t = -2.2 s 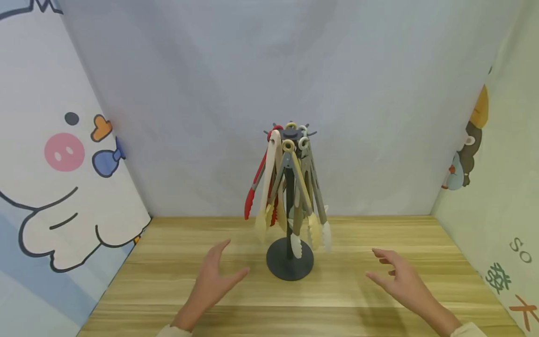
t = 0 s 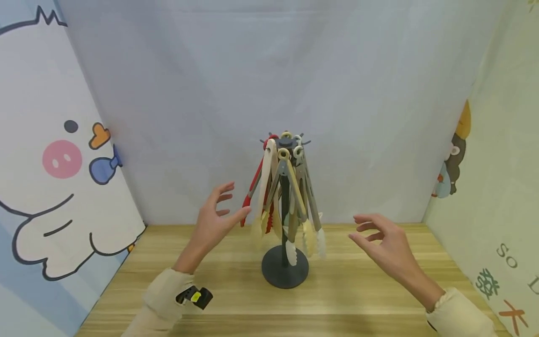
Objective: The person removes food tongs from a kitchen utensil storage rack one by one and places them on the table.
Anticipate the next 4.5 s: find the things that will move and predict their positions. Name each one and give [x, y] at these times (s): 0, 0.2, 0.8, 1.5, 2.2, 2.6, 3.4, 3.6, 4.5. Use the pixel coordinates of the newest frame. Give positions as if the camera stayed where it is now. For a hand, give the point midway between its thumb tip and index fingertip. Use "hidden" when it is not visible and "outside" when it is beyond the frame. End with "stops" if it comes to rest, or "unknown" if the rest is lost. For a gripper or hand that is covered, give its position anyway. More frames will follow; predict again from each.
left hand: [241, 193] [241, 186] [248, 167] [252, 151] [276, 145] [283, 146] [285, 150] stops
right hand: [344, 223] [339, 219] [335, 212] [325, 203] [312, 197] [306, 196] [298, 196] [296, 196] [292, 204]

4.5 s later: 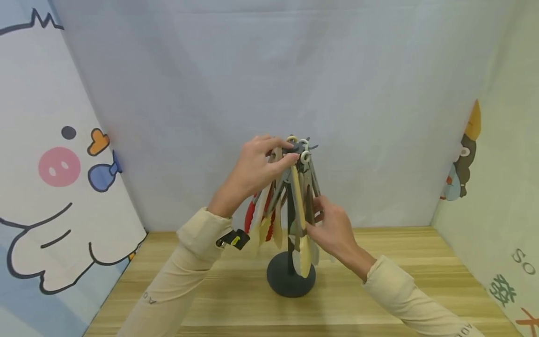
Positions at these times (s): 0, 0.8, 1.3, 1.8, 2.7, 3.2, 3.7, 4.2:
steel tongs with white tips: [307, 207] [317, 206] [322, 203] [325, 206] [330, 213] [332, 226] [337, 230] [342, 238]
right hand: [299, 210] [308, 206] [313, 198] [316, 198] [323, 204] [324, 212] [330, 212] [334, 212]

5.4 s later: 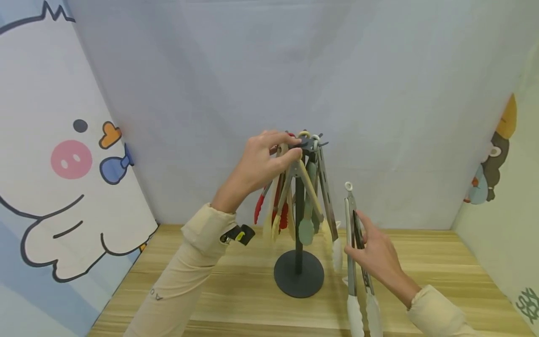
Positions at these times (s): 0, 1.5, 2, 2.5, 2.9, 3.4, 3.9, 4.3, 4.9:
steel tongs with white tips: [355, 257] [348, 272] [345, 279] [345, 281] [342, 281] stops
right hand: [343, 224] [335, 241] [332, 246] [331, 246] [325, 252] [324, 253] [325, 255] [327, 254] [342, 238]

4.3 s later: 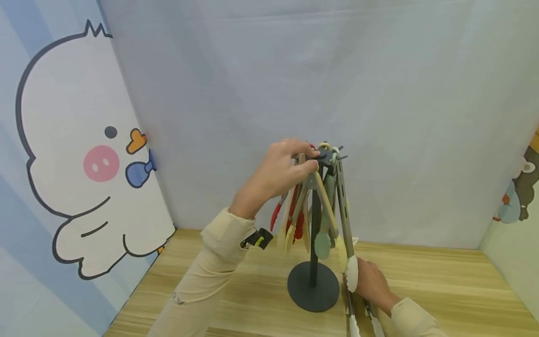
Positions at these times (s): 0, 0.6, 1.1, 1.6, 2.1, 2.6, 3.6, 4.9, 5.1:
right hand: [343, 266] [359, 251] [365, 241] [368, 233] [368, 225] [364, 219] [345, 213] [325, 211] [324, 210]

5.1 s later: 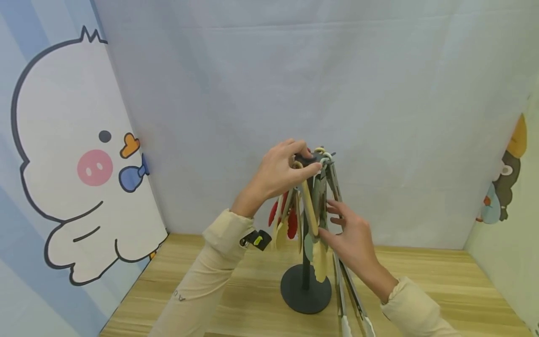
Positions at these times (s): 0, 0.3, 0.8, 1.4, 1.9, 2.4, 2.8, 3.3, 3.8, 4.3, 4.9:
mint green tongs: [319, 212] [320, 212] [321, 214] [321, 216] [326, 220] [331, 224] [336, 225] [345, 227] [351, 226] [355, 225] [362, 225]
left hand: [308, 166] [308, 166] [308, 166] [305, 167] [310, 167] [310, 167] [313, 165] [321, 167] [316, 165] stops
right hand: [316, 212] [315, 212] [314, 213] [314, 216] [317, 218] [322, 221] [329, 222] [336, 220] [340, 221] [345, 220] [352, 219]

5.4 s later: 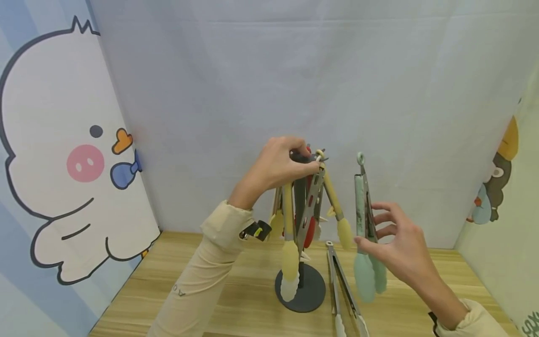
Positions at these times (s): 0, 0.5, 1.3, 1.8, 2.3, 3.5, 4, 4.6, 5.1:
mint green tongs: [365, 226] [369, 229] [371, 236] [372, 241] [373, 245] [371, 248] [371, 259] [373, 263] [373, 267]
right hand: [354, 219] [356, 221] [358, 225] [359, 229] [359, 233] [358, 236] [357, 246] [358, 250] [358, 252]

